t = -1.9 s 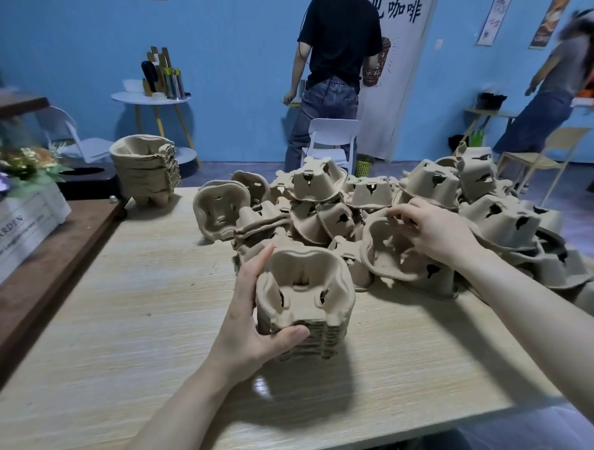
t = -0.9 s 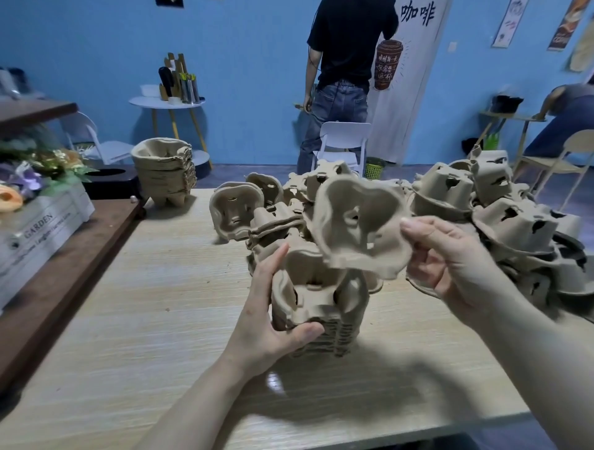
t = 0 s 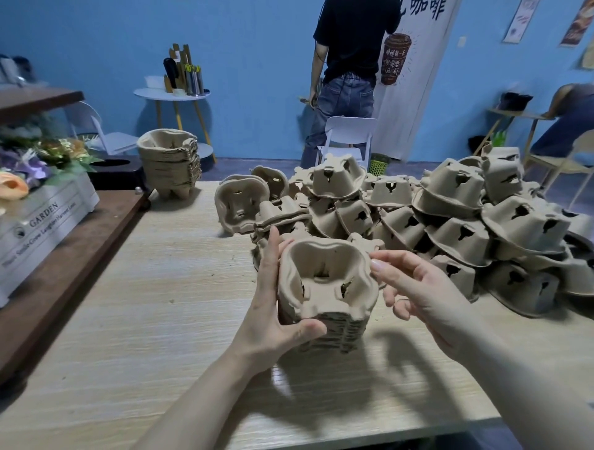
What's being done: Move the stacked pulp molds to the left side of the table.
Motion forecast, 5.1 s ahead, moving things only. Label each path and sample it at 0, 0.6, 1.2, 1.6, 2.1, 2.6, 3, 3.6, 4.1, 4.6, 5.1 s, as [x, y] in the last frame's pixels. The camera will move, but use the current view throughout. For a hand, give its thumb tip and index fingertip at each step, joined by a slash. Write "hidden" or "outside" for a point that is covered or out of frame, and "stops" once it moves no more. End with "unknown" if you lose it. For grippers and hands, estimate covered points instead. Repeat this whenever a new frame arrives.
stack of nested pulp molds: [327, 299] [325, 296] [323, 295] [323, 296] [325, 297] [324, 303] [325, 296] [252, 303] [204, 288] [230, 287] [285, 285]
brown pulp mold: [366, 247] [372, 257] [385, 253] [406, 282] [408, 230] [329, 257] [327, 277] [248, 284] [194, 269] [224, 267] [286, 265]
brown pulp mold: hidden hidden hidden hidden hidden hidden hidden [300, 251] [289, 257] [327, 275] [396, 266]
left hand: [329, 318]/[277, 226] [331, 308]/[297, 239] [329, 310]/[297, 238] [329, 307]/[297, 238] [329, 311]/[296, 238] [331, 315]/[287, 233] [335, 318]/[272, 223] [253, 326]/[226, 255] [205, 307]/[170, 239] [231, 303]/[202, 235] [288, 302]/[260, 238]
right hand: [373, 268]/[367, 258] [364, 244]/[367, 227] [380, 273]/[397, 213] [401, 277]/[399, 239] [433, 265]/[444, 253] [369, 277]/[370, 270] [388, 285]/[369, 259] [324, 299]/[316, 263] [286, 244]/[295, 212] [335, 268]/[344, 219] [400, 261]/[407, 230]

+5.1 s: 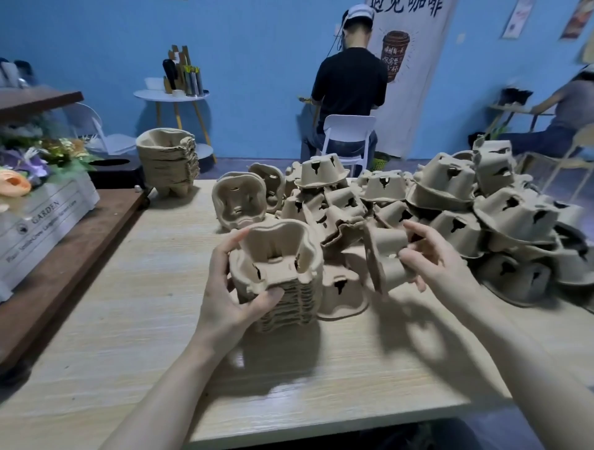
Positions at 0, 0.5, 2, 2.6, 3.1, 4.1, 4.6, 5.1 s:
brown pulp mold: [388, 258] [407, 285] [340, 201] [274, 235] [271, 247] stops
brown pulp mold: [340, 230] [340, 230] [340, 230] hidden hidden [355, 250] [364, 241] [380, 223]
left hand: [281, 291]/[254, 230] [276, 298]/[249, 234] [284, 289]/[248, 227] [285, 298]/[247, 234] [280, 297]/[219, 218] [275, 285]/[241, 226] stops
right hand: [392, 252]/[400, 223] [418, 305]/[424, 239] [380, 228]/[377, 210] [310, 255]/[305, 223] [315, 263]/[302, 229] [365, 241]/[353, 231] [376, 233]/[370, 216] [389, 224]/[395, 186]

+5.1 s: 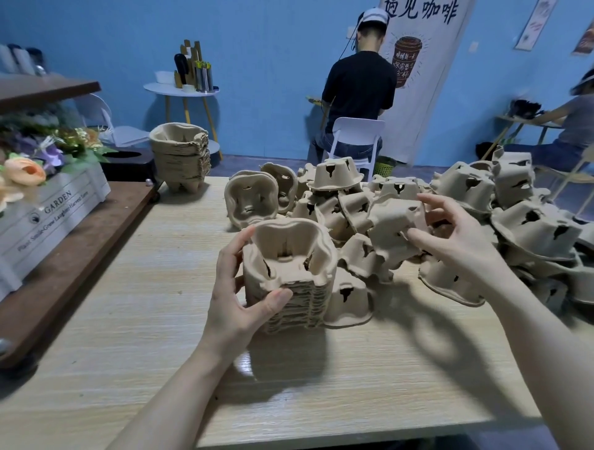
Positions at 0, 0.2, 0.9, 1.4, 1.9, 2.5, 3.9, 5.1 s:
stack of nested pulp molds: [290, 275] [289, 275] [288, 277] [290, 278] [286, 277] [284, 277] [273, 272] [273, 273]
brown pulp mold: [397, 230] [404, 247] [430, 302] [438, 290] [345, 199] [279, 253] [273, 249] [274, 250]
brown pulp mold: [362, 257] [362, 257] [362, 257] [362, 257] [362, 257] hidden [358, 248] [396, 264]
left hand: [288, 292]/[260, 228] [289, 293]/[260, 229] [292, 295]/[256, 231] [292, 293]/[256, 230] [292, 292]/[257, 227] [290, 294]/[238, 219] [287, 289]/[227, 214] [286, 293]/[229, 215]
right hand: [407, 232]/[415, 194] [413, 275]/[431, 215] [429, 330]/[458, 276] [450, 323]/[459, 301] [376, 250]/[381, 219] [336, 248]/[323, 218] [362, 243]/[347, 220] [403, 284]/[412, 266]

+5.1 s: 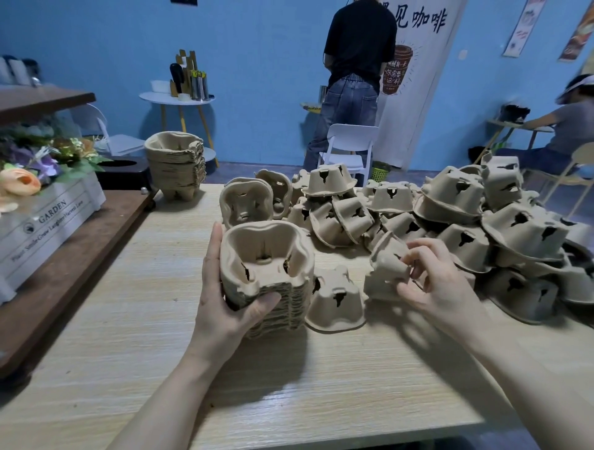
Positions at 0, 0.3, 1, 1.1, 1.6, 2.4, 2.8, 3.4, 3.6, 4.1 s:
stack of nested pulp molds: [267, 278] [268, 279] [266, 279] [267, 278] [266, 281] [264, 276] [264, 274] [226, 267] [182, 245] [159, 194]
brown pulp mold: [390, 267] [394, 278] [397, 279] [399, 268] [301, 216] [262, 254] [263, 248] [223, 242] [179, 218] [155, 174]
left hand: [280, 298]/[223, 222] [280, 298]/[224, 222] [282, 300]/[224, 223] [282, 299]/[224, 223] [280, 294]/[220, 223] [262, 293]/[214, 221] [258, 294]/[217, 236] [226, 293]/[184, 235] [185, 261]/[143, 212] [158, 210]/[130, 170]
right hand: [397, 287]/[405, 269] [397, 298]/[411, 278] [419, 300]/[414, 274] [421, 292]/[419, 270] [331, 246]/[338, 226] [294, 298]/[301, 234] [308, 277]/[314, 235] [255, 301]/[254, 237] [218, 267]/[211, 215] [191, 209]/[180, 174]

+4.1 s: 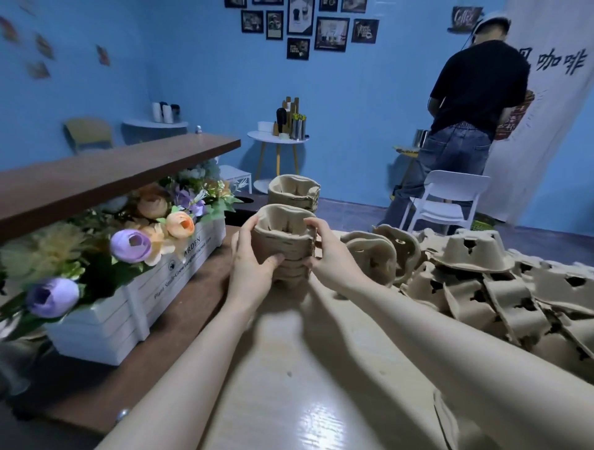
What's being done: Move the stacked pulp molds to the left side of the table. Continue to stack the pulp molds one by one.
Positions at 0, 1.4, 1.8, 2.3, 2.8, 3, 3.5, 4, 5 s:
brown pulp mold: [461, 425] [471, 421] [467, 381] [420, 324] [388, 356] [400, 360] [412, 364] [414, 364] [422, 378]
brown pulp mold: [509, 311] [509, 311] [509, 311] [509, 311] [509, 311] [513, 303] [517, 310] [566, 344] [443, 331]
left hand: [278, 259]/[262, 216] [457, 383]/[449, 341] [437, 373]/[467, 339] [392, 314]/[402, 306] [374, 337]/[378, 310] [386, 338]/[390, 312] [400, 345]/[405, 314] [402, 346]/[410, 314] [428, 343]/[424, 348]
right hand: [310, 262]/[304, 223] outside/[495, 376] [490, 374]/[490, 355] [504, 319]/[458, 318] [499, 329]/[505, 310] [498, 299]/[533, 269] [490, 331]/[536, 295] outside [507, 373]/[505, 386]

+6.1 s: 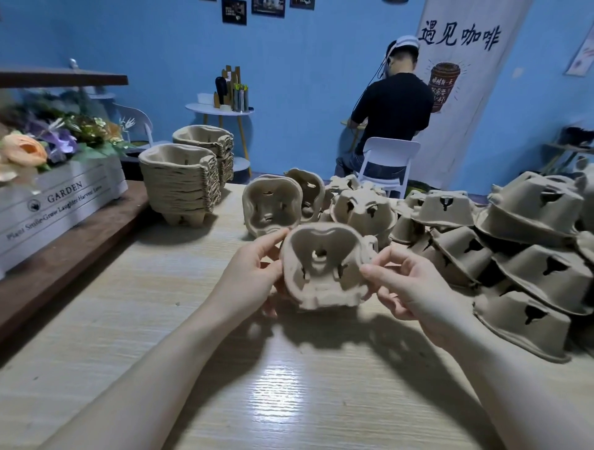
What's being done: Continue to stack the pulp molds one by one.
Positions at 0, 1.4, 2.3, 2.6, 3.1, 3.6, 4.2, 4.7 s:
brown pulp mold: [320, 299] [296, 271] [295, 271] [309, 271] [296, 290] hidden hidden hidden
brown pulp mold: [325, 265] [297, 259] [296, 260] [309, 262] [294, 269] hidden hidden hidden
brown pulp mold: [370, 247] [381, 261] [379, 256] [403, 233] [345, 260] [330, 275] [307, 264] [306, 263]
left hand: [287, 257]/[298, 225] [268, 250]/[271, 214] [273, 249]/[273, 214] [291, 254]/[293, 217] [301, 257]/[308, 224] [290, 255]/[307, 229] [281, 246]/[284, 220] [280, 246]/[284, 218]
right hand: [361, 265]/[376, 273] [398, 248]/[393, 239] [400, 257]/[403, 231] [430, 230]/[436, 229] [384, 248]/[375, 239] [365, 258]/[365, 250] [370, 202]/[374, 178] [365, 222]/[371, 201]

